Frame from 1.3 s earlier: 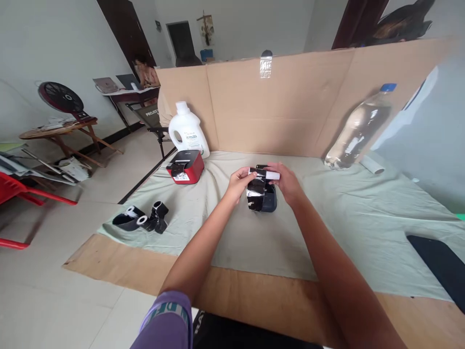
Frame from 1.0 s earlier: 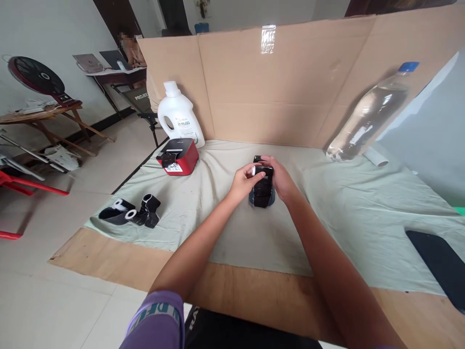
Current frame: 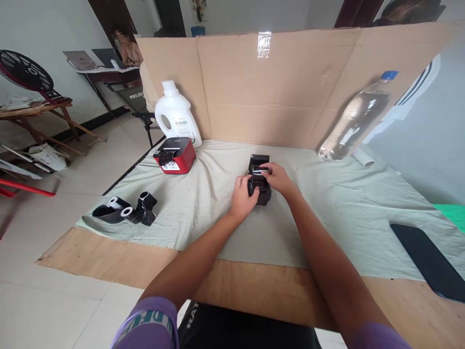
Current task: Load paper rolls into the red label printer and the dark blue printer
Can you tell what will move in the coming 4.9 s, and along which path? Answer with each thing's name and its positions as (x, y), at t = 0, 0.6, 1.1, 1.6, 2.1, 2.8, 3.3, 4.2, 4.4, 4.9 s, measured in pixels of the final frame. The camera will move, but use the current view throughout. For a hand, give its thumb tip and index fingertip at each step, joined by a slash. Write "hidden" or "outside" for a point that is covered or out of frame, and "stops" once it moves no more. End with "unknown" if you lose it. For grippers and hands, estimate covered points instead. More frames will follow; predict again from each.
left hand: (256, 188)/(254, 176) (258, 195)/(251, 184) (259, 205)/(255, 202) (258, 203)/(256, 201) (254, 194)/(253, 188) (253, 186)/(252, 181) (252, 188)/(252, 180) (253, 189)/(254, 182) (252, 189)/(252, 180) (255, 199)/(248, 180)
right hand: (263, 172)/(257, 168) (261, 172)/(271, 159) (263, 172)/(260, 168) (259, 181)/(257, 171) (258, 182)/(258, 170) (263, 181)/(261, 172) (263, 182)/(261, 173) (265, 183)/(262, 172) (266, 181)/(264, 171) (245, 188)/(262, 169)

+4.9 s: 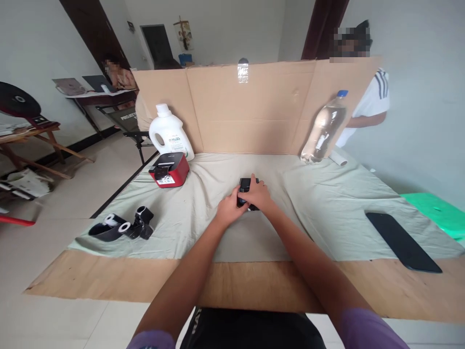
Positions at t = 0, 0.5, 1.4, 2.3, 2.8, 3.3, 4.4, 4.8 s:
dark blue printer: (247, 193) (294, 170) (312, 169) (317, 172) stops
red label printer: (170, 170) (170, 170) (170, 170) (170, 170) (170, 169) (177, 172) (249, 187) (249, 187)
left hand: (247, 202)/(240, 186) (251, 207)/(244, 190) (250, 205)/(246, 191) (244, 199)/(245, 194) (157, 166)/(154, 161) (163, 170)/(162, 165) (238, 191)/(235, 182) (237, 193)/(234, 183)
right hand: (237, 193)/(252, 175) (288, 174)/(297, 159) (308, 171)/(314, 165) (262, 193)/(266, 177) (184, 186)/(190, 169) (178, 180)/(181, 160) (251, 203)/(268, 177) (252, 205)/(269, 177)

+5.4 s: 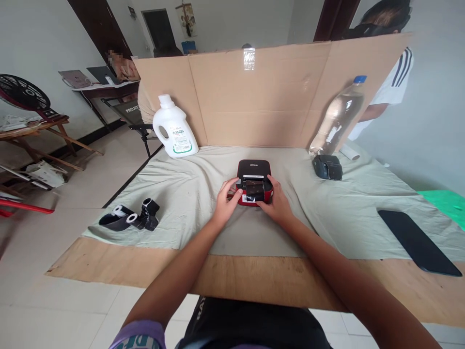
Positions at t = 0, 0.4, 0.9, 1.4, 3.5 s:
left hand: (240, 191)/(239, 180) (241, 189)/(240, 183) (241, 190)/(240, 184) (235, 179)/(237, 188) (233, 181)/(240, 179)
right hand: (259, 201)/(267, 176) (259, 201)/(266, 179) (259, 201)/(266, 179) (259, 201)/(266, 177) (173, 167)/(176, 161)

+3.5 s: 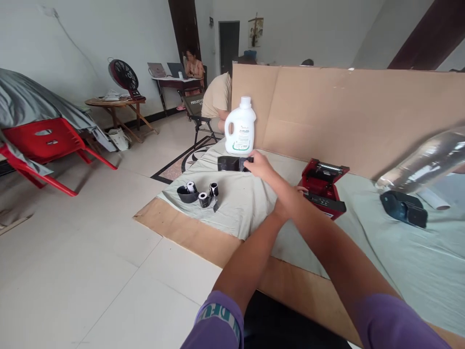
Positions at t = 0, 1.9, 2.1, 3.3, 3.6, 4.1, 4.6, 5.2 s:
red label printer: (321, 193) (329, 199) stops
black paper roll: (204, 199) (286, 179) (312, 183) (328, 193) (327, 193) hidden hidden hidden
black paper roll: (246, 164) (230, 182) stops
left hand: (301, 191)/(307, 191) (300, 193)/(302, 191) (307, 199)/(298, 185) (319, 206)/(323, 202) (321, 209)/(324, 207) (325, 216)/(332, 217) (331, 220)/(338, 222) (336, 225)/(344, 228)
right hand: (246, 161)/(247, 157) (295, 181)/(296, 173) (330, 180)/(335, 176) (325, 187)/(322, 186) (346, 174)/(345, 169) (345, 190)/(340, 183) (352, 182)/(340, 182) (344, 188)/(337, 178)

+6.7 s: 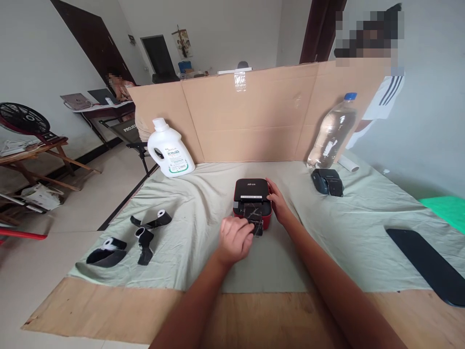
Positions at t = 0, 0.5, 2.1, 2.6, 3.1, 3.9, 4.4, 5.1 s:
dark blue printer: (327, 182) (327, 182) (327, 182) (327, 182) (327, 182) (278, 190) (254, 202) (255, 204)
red label printer: (252, 202) (254, 201) (185, 175) (177, 180) stops
left hand: (248, 232)/(254, 223) (242, 214)/(241, 199) (167, 176)/(167, 179) (155, 177)/(159, 175) (256, 244)/(262, 231) (265, 258)/(272, 240) (263, 261)/(272, 248) (246, 196)/(243, 198)

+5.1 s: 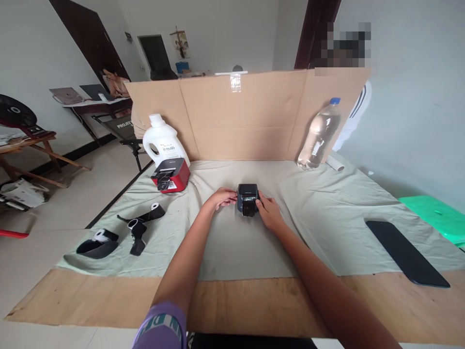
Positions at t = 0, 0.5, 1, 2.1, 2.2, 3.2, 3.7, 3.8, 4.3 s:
black paper roll: hidden hidden hidden (248, 193) (248, 193) (249, 191) (221, 191) (209, 197) (191, 197)
left hand: (239, 191)/(237, 193) (240, 193)/(236, 196) (239, 195)/(238, 196) (242, 187)/(239, 181) (242, 187)/(239, 182) (249, 192)/(253, 187) (221, 189)/(221, 189) (211, 198)/(208, 199) (196, 200)/(192, 203)
right hand: (258, 201)/(256, 192) (257, 201)/(256, 192) (258, 201)/(257, 192) (258, 201)/(257, 192) (258, 201)/(257, 192) (258, 201)/(257, 192) (269, 195)/(261, 192) stops

